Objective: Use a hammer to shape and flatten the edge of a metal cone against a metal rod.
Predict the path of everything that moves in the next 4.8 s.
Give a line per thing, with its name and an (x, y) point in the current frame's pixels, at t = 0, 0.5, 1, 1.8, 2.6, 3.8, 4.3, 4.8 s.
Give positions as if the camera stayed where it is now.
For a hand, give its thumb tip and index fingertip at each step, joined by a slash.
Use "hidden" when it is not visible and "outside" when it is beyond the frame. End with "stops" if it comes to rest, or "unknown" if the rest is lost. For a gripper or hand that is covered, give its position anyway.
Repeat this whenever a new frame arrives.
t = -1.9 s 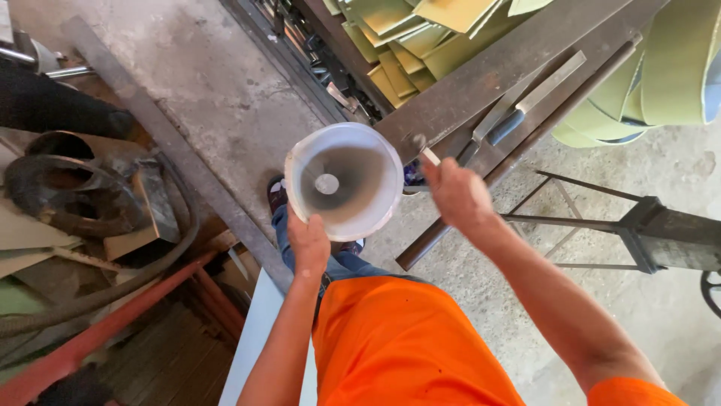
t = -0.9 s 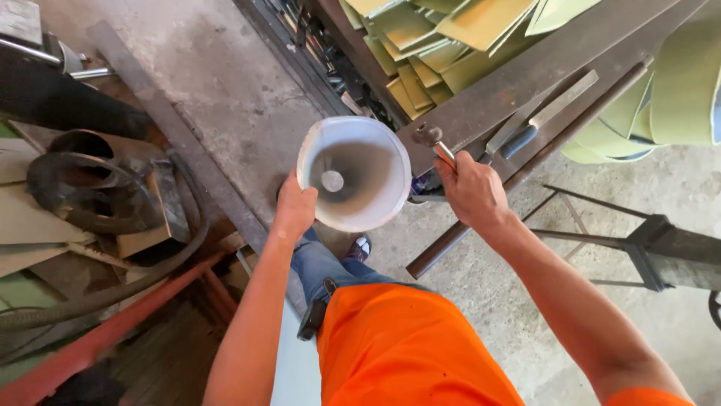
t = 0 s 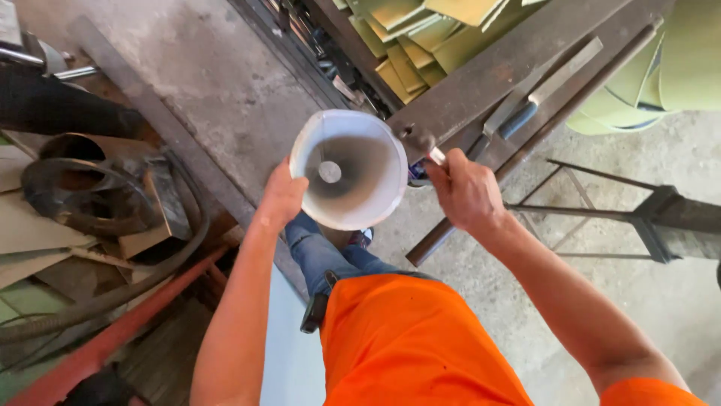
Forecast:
yellow and gray metal cone: (348, 170) (343, 177) (353, 195) (337, 178) (343, 191) (344, 191) (348, 199) (346, 199)
ball-peen hammer: (437, 157) (428, 164) (428, 184) (423, 163) (434, 161) (429, 179) (431, 165) (425, 180)
left hand: (302, 185)/(309, 155) (297, 176)/(309, 147) (308, 190)/(317, 171) (297, 202)/(292, 168) (299, 203)/(300, 169) (304, 189)/(316, 163) (304, 186)/(317, 162) (304, 192)/(313, 169)
right hand: (427, 167)/(450, 173) (423, 175)/(445, 181) (400, 191)/(420, 201) (430, 178)/(440, 176) (432, 171)/(446, 174) (432, 185)/(439, 182) (433, 180)/(447, 177) (428, 190)/(440, 189)

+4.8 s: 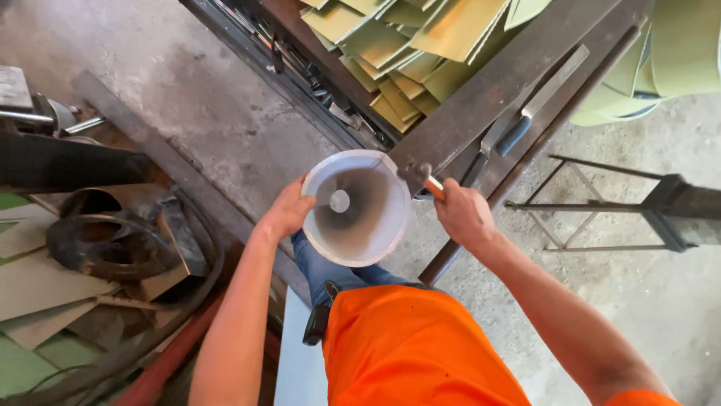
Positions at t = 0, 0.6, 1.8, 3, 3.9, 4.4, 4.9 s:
yellow and gray metal cone: (356, 208) (336, 225) (446, 239) (493, 252) (498, 265) stops
ball-peen hammer: (435, 187) (451, 216) (435, 303) (429, 282) (423, 289) (403, 278) (400, 274)
left hand: (314, 201)/(323, 178) (290, 231)/(291, 207) (422, 258)/(483, 202) (457, 291)/(478, 246) (464, 299)/(486, 256) (470, 294)/(497, 250) (470, 285)/(501, 241)
right hand: (438, 198)/(449, 196) (423, 214)/(433, 214) (436, 280)/(426, 283) (426, 277)/(413, 284) (419, 284)/(405, 292) (397, 282)/(391, 286) (395, 277)/(385, 280)

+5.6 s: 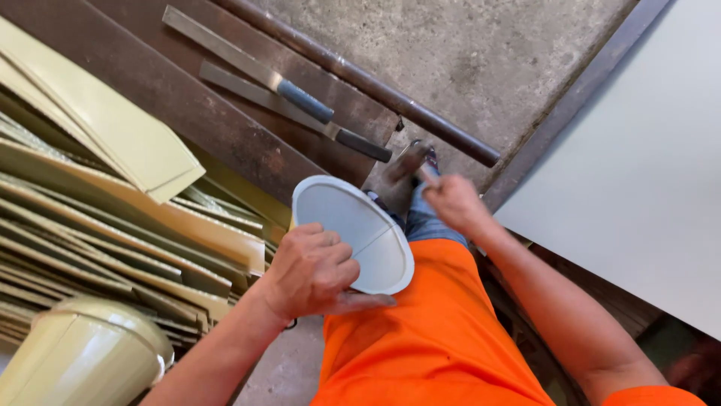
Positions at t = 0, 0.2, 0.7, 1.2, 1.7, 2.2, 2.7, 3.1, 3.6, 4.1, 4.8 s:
yellow and gray metal cone: (350, 231) (351, 231) (349, 233) (350, 242) (352, 242) (345, 243) (349, 230) (358, 239) (356, 241) (350, 252) (318, 230)
ball-peen hammer: (429, 176) (412, 197) (437, 177) (417, 196) (413, 198) (436, 177) (419, 185) (416, 191) (433, 178) (412, 197) (415, 189)
left hand: (388, 295)/(329, 282) (386, 297)/(327, 275) (376, 294)/(322, 269) (371, 296)/(315, 265) (373, 295)/(313, 259) (356, 281)/(304, 254) (393, 291)/(338, 280) (393, 292)/(335, 274) (380, 300)/(327, 274) (375, 293)/(319, 266) (366, 291)/(319, 280)
right hand: (427, 193)/(436, 201) (416, 211)/(425, 212) (431, 191)/(439, 202) (421, 209)/(429, 210) (418, 213)/(426, 215) (429, 192)/(436, 203) (419, 202)/(425, 204) (422, 207)/(428, 211) (429, 193)/(435, 203) (416, 209)/(423, 210) (414, 205)/(425, 206)

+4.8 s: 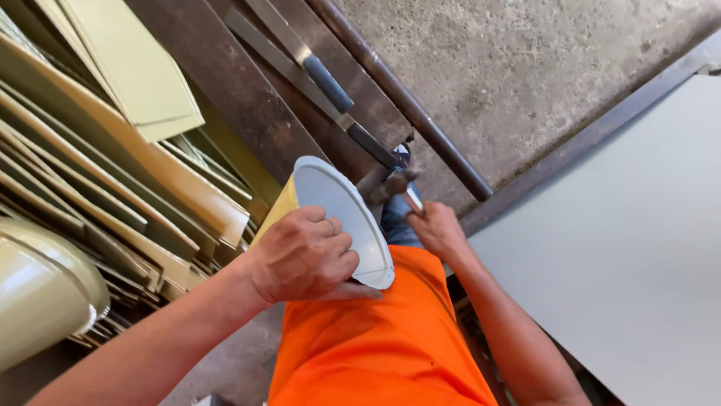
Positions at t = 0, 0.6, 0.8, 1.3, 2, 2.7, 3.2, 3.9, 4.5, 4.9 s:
yellow and gray metal cone: (333, 214) (334, 212) (341, 211) (346, 214) (351, 244) (345, 214) (346, 219) (359, 242) (360, 231) (356, 232)
ball-peen hammer: (413, 200) (433, 195) (426, 194) (405, 210) (430, 197) (446, 186) (403, 206) (425, 193) (397, 212) (438, 192)
left hand: (368, 284)/(324, 264) (366, 294)/(320, 258) (366, 297)/(320, 259) (367, 299)/(322, 257) (361, 289)/(307, 249) (382, 293)/(339, 276) (379, 299)/(336, 275) (367, 309)/(323, 265) (372, 305)/(348, 266) (374, 313)/(336, 280)
right hand: (409, 214)/(418, 218) (423, 207)/(425, 225) (420, 210)/(425, 221) (403, 221)/(413, 225) (418, 204)/(420, 221) (432, 189)/(435, 209) (405, 220)/(410, 221) (416, 206)/(418, 222) (397, 226)/(403, 229) (430, 203)/(437, 215)

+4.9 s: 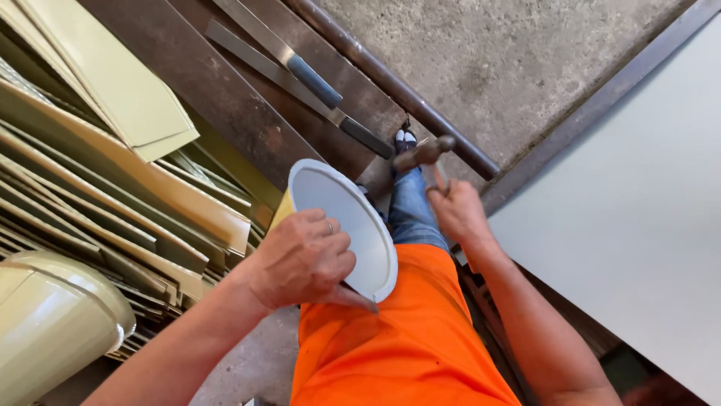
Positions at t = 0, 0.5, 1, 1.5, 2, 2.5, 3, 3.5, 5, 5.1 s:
yellow and gray metal cone: (344, 224) (358, 230) (358, 228) (363, 237) (359, 230) (347, 209) (362, 242) (355, 245) (352, 227) (354, 220)
ball-peen hammer: (437, 177) (405, 198) (434, 178) (413, 195) (420, 189) (416, 176) (403, 180) (403, 198) (425, 189) (423, 180)
left hand: (367, 304)/(326, 274) (368, 305)/(325, 255) (368, 306)/(325, 256) (366, 307)/(320, 254) (377, 311)/(330, 264) (377, 293)/(336, 262) (377, 299)/(326, 257) (361, 303)/(314, 248) (391, 297)/(347, 284) (392, 297)/(349, 283)
right hand: (429, 190)/(438, 201) (408, 213)/(414, 209) (423, 188)/(427, 200) (413, 212)/(420, 218) (413, 203)/(422, 209) (410, 188)/(415, 200) (398, 194)/(405, 195) (403, 209)/(409, 213) (417, 203)/(422, 209) (417, 196)/(418, 212)

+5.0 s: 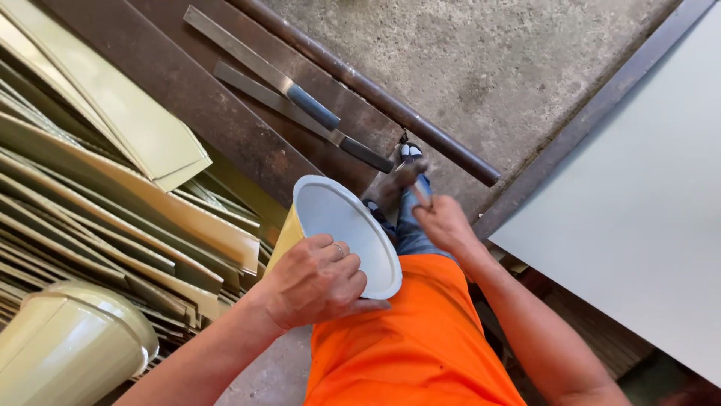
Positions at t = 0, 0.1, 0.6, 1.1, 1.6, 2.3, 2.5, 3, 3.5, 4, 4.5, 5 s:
yellow and gray metal cone: (339, 235) (340, 227) (341, 233) (348, 234) (347, 233) (347, 225) (344, 228) (364, 244) (365, 247) (360, 262) (347, 261) (347, 241)
ball-peen hammer: (422, 195) (420, 187) (425, 186) (398, 211) (415, 184) (429, 182) (409, 196) (460, 170) (441, 188) (419, 208) (399, 212) (431, 186)
left hand: (381, 301)/(337, 290) (381, 301)/(338, 289) (373, 305)/(323, 286) (374, 313)/(332, 281) (367, 305)/(322, 274) (374, 297)/(329, 269) (388, 303)/(346, 281) (392, 309)/(341, 279) (381, 307)/(330, 272) (374, 308)/(322, 270) (354, 313)/(306, 268) (386, 313)/(348, 300)
right hand: (416, 209)/(421, 215) (416, 203)/(418, 218) (422, 198)/(429, 209) (402, 224)/(411, 227) (410, 197)/(417, 208) (417, 193)/(424, 209) (409, 214)/(418, 220) (451, 170)/(453, 197) (429, 191)/(434, 217) (409, 209)/(425, 226) (396, 217)/(417, 240) (427, 189)/(437, 212)

